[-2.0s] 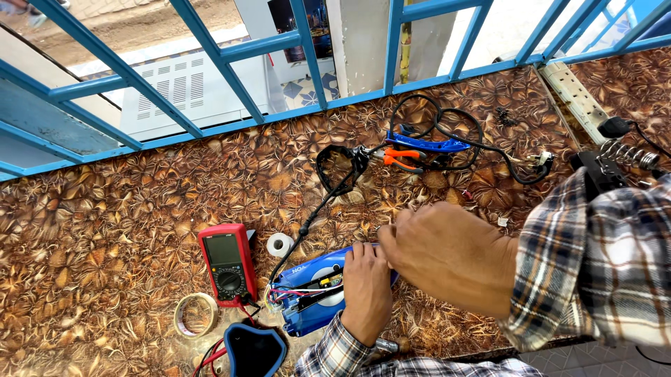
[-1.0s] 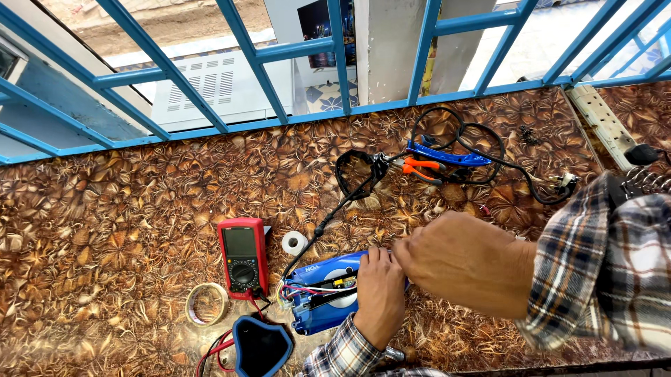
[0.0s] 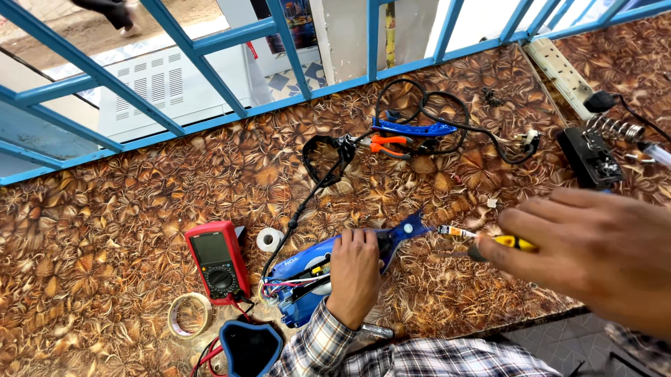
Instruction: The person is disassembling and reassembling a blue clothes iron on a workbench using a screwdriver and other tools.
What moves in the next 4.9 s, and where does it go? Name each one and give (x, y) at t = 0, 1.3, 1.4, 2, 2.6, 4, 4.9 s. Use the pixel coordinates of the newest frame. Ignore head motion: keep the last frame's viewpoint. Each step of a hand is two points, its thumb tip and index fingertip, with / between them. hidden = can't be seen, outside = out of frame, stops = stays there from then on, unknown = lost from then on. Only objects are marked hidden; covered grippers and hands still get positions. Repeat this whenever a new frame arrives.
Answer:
blue clothes iron: (325, 272) (341, 252) (342, 252) (339, 257) stops
yellow and black screwdriver: (484, 247) (426, 285) (425, 283) (412, 283) stops
left hand: (383, 264)/(370, 242) (337, 267)/(320, 252) (337, 267)/(321, 251) (333, 272)/(318, 255) stops
right hand: (538, 258)/(486, 247) (459, 294)/(450, 277) (454, 297)/(446, 275) (376, 252)/(366, 232) (372, 244)/(364, 228) (375, 258)/(366, 234) (377, 254)/(367, 231)

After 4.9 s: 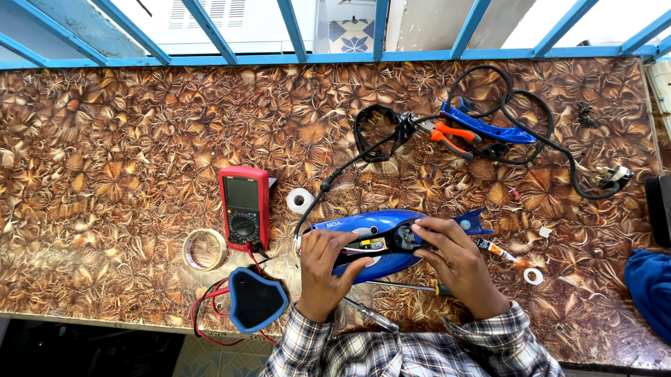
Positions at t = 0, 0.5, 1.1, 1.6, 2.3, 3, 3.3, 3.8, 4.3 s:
right hand: (418, 254)/(415, 226) (414, 262)/(413, 225) (415, 257)/(412, 228) (415, 256)/(413, 231) (411, 258)/(411, 227) (417, 256)/(413, 229) (420, 240)/(406, 217) (417, 237)/(405, 220) (414, 241)/(412, 230)

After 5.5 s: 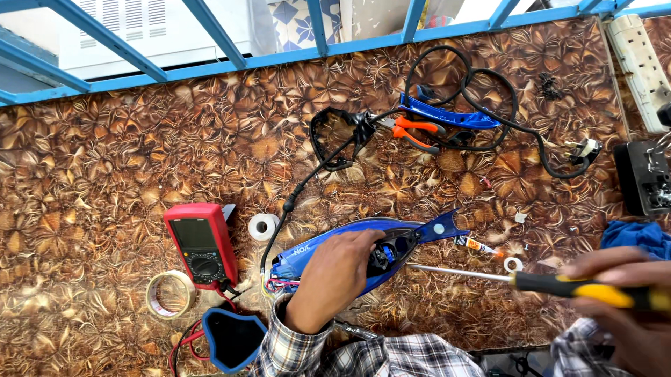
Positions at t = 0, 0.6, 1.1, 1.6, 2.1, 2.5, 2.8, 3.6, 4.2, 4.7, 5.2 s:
blue clothes iron: (359, 257) (360, 252) (358, 252) (357, 252) (352, 256) (353, 259) (350, 261) (349, 263) (348, 264) (349, 264) (344, 267)
yellow and black screwdriver: (529, 282) (494, 244) (482, 239) (442, 254) (440, 261) (436, 254) (420, 266) (415, 253) (425, 259) (414, 265) (420, 267)
left hand: (367, 248)/(383, 236) (367, 248)/(383, 236) (366, 250)/(381, 236) (365, 253)/(381, 235) (366, 255)/(380, 241) (373, 257)/(379, 240) (376, 257)/(375, 252) (387, 268)/(378, 246) (366, 259)/(374, 248) (382, 265)/(373, 251) (359, 258)/(374, 249)
right hand: (580, 300)/(614, 279) (549, 254)/(575, 230) (528, 249)/(553, 223) (418, 287)/(470, 258) (475, 298)/(454, 279) (440, 299)/(478, 258) (464, 301)/(444, 297) (498, 265)/(419, 254) (450, 287)/(427, 232) (458, 306)/(408, 252) (506, 264)/(448, 287)

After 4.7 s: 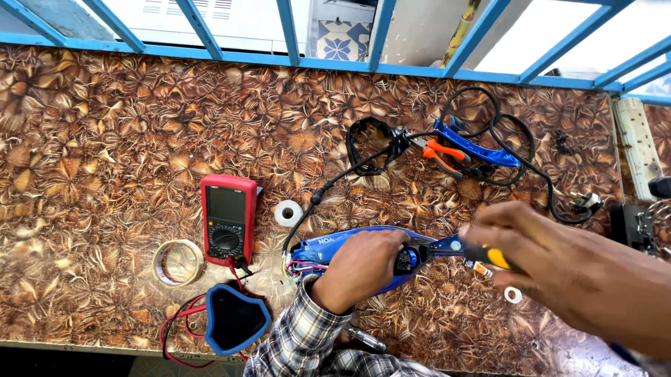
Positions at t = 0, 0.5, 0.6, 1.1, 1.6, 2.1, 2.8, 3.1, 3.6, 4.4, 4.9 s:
yellow and black screwdriver: (476, 252) (472, 262) (473, 256) (476, 253) (485, 262) (499, 255) (495, 256) (503, 249) (494, 252) (496, 264) (497, 256)
left hand: (407, 266)/(401, 252) (387, 255)/(402, 250) (398, 262)/(399, 251) (401, 247)/(392, 246) (417, 269)/(403, 236) (461, 262)/(464, 260) (480, 270)/(473, 266) (473, 264)/(477, 258) (476, 262)/(483, 252) (470, 263)/(485, 261) (473, 264)/(481, 259)
right hand: (496, 304)/(461, 245) (540, 275)/(484, 287) (508, 311)/(468, 245) (511, 308)/(467, 239) (504, 295)/(477, 268) (539, 298)/(468, 267) (530, 278)/(530, 249) (561, 302)/(470, 274) (498, 286)/(501, 244) (539, 317)/(460, 308) (545, 296)/(490, 286)

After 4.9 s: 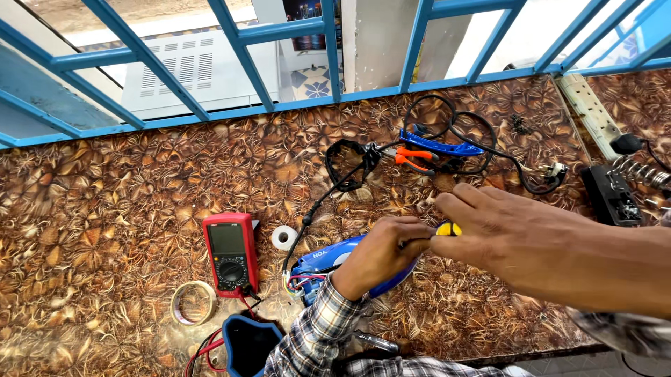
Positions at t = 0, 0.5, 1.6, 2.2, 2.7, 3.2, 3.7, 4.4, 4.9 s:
yellow and black screwdriver: (445, 230) (438, 233) (444, 226) (429, 234) (423, 234) (419, 226) (437, 235) (423, 226) (418, 230)
left hand: (432, 243)/(439, 238) (430, 244)/(425, 247) (437, 265)/(422, 230) (379, 282)/(368, 265) (378, 284)/(369, 260) (379, 283)/(368, 256) (380, 282)/(371, 251) stops
right hand: (493, 256)/(443, 257) (493, 253)/(429, 260) (493, 248)/(437, 238) (462, 269)/(438, 222) (464, 258)/(439, 250) (461, 255)/(433, 224) (462, 243)/(456, 233) (462, 245)/(441, 225) (456, 264)/(430, 236)

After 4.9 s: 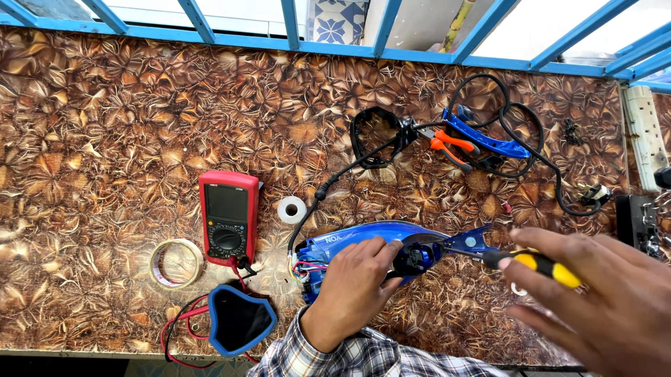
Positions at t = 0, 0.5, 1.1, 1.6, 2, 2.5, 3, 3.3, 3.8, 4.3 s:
blue clothes iron: (377, 256) (379, 257) (385, 256) (387, 257) (389, 257) (389, 245) (386, 241) (387, 245) (389, 247) (385, 260)
yellow and black screwdriver: (498, 260) (512, 263) (532, 279) (500, 306) (488, 316) (462, 293) stops
left hand: (402, 285)/(399, 245) (401, 286)/(399, 248) (404, 287)/(404, 243) (403, 284)/(404, 243) (403, 281)/(404, 241) (400, 281)/(403, 239) (403, 285)/(406, 246) (402, 285)/(404, 245) (401, 262)/(410, 237) (431, 314)/(421, 291)
right hand: (529, 306)/(509, 268) (534, 305)/(532, 248) (572, 334)/(546, 298) unknown

